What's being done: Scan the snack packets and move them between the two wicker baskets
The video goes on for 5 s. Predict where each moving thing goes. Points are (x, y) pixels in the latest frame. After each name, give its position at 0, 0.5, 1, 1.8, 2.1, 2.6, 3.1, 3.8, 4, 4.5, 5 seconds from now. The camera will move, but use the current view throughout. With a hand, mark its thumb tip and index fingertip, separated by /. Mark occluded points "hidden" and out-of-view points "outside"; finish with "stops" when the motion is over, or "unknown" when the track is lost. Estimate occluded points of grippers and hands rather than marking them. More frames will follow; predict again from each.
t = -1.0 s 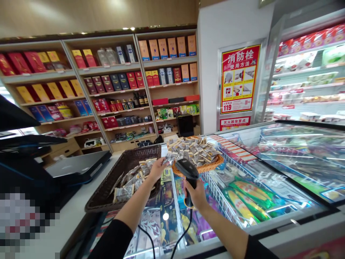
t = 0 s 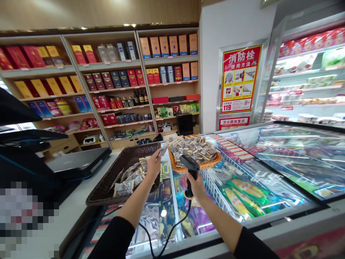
black handheld barcode scanner: (191, 166) (202, 161) (201, 159) (192, 166) (191, 167) (191, 166) (201, 164) (203, 164) (202, 163) (199, 163) (191, 169)
clear snack packet with tan edges: hidden hidden (180, 151) (177, 156) (179, 154) (179, 155) (167, 147) (141, 161) hidden hidden hidden
left hand: (160, 156)/(162, 149) (169, 157)/(171, 153) (181, 155)/(179, 154) (180, 160)/(179, 159) (181, 161)/(181, 159) (180, 160)/(180, 159) (165, 151)/(164, 147) (144, 161)/(147, 157) (174, 158)/(174, 154) (178, 155)/(176, 156) (174, 154)/(173, 153)
right hand: (187, 172)/(188, 180) (198, 163)/(199, 168) (197, 162)/(198, 167) (187, 172)/(188, 180) (187, 172)/(187, 180) (187, 173)/(187, 181) (196, 167)/(198, 172) (198, 167)/(200, 173) (197, 167)/(200, 173) (195, 167)/(197, 174) (188, 176)/(190, 180)

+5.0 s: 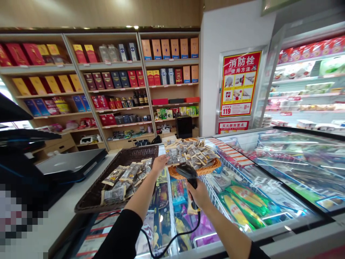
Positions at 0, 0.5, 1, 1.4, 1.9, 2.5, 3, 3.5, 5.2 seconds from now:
black handheld barcode scanner: (189, 174) (189, 175) (188, 173) (195, 172) (199, 168) (194, 168) (186, 174) (185, 174) (199, 168)
clear snack packet with tan edges: (172, 158) (171, 156) (170, 153) (136, 167) hidden hidden hidden hidden hidden
clear snack packet with tan edges: hidden hidden hidden hidden (179, 158) (173, 152) (173, 157) (173, 156) hidden
left hand: (172, 157)/(171, 156) (171, 156)/(170, 157) (165, 154)/(166, 152) (138, 166)/(140, 162) (175, 159)/(178, 156) (173, 155)/(171, 157) (170, 156)/(167, 157) (171, 156)/(167, 157) (178, 157)/(176, 156)
right hand: (186, 182)/(188, 187) (185, 182)/(188, 188) (186, 180)/(188, 186) (191, 176)/(193, 183) (194, 171)/(197, 178) (190, 172)/(191, 178) (184, 183)/(185, 186) (184, 184)/(185, 185) (195, 172)/(196, 177)

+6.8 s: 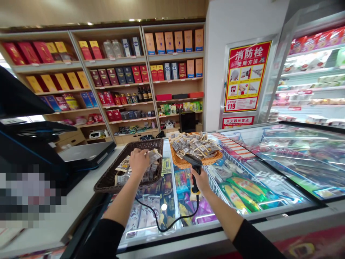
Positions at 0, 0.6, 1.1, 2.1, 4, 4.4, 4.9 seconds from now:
black handheld barcode scanner: (194, 163) (196, 163) (195, 163) (193, 162) (188, 166) (195, 164) (207, 156)
clear snack packet with tan edges: hidden hidden (200, 145) (174, 147) (173, 150) (148, 151) hidden
left hand: (150, 152)/(149, 148) (153, 156)/(147, 153) (202, 147)/(200, 144) (172, 152)/(168, 153) (170, 148)/(168, 147) (148, 151)/(147, 146) (182, 149)/(184, 147)

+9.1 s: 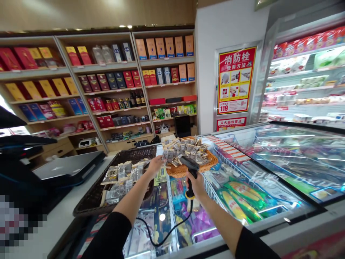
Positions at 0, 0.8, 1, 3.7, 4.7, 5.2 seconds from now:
black handheld barcode scanner: (190, 166) (181, 171) (181, 171) (184, 174) stops
right hand: (187, 172)/(189, 177) (177, 176)/(178, 186) (176, 177)/(178, 186) (181, 181)/(184, 184) (183, 181)/(186, 186) (183, 182)/(185, 187)

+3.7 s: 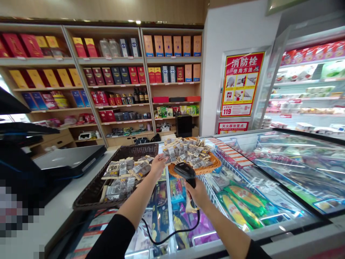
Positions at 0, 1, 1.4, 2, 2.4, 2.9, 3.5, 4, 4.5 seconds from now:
black handheld barcode scanner: (187, 173) (188, 173) (188, 173) (188, 173) (188, 173) (190, 173) (195, 172) (212, 162) (210, 164)
clear snack packet with tan edges: (169, 155) (170, 157) (169, 157) (170, 156) (170, 156) (169, 156) (133, 165) hidden hidden
clear snack packet with tan edges: hidden hidden hidden hidden hidden hidden hidden (193, 156) (183, 156)
left hand: (169, 158)/(165, 155) (169, 158)/(165, 155) (169, 158)/(165, 155) (168, 158)/(165, 155) (168, 157)/(164, 154) (168, 157)/(164, 155) (133, 162)/(133, 157) (196, 162)/(195, 158) (183, 154)/(179, 155)
right hand: (184, 181)/(186, 184) (186, 181)/(188, 186) (186, 181)/(187, 187) (186, 182)/(189, 190) (187, 182)/(190, 191) (188, 181)/(190, 187) (192, 175)/(194, 183) (209, 166)/(210, 173) (207, 167)/(208, 173)

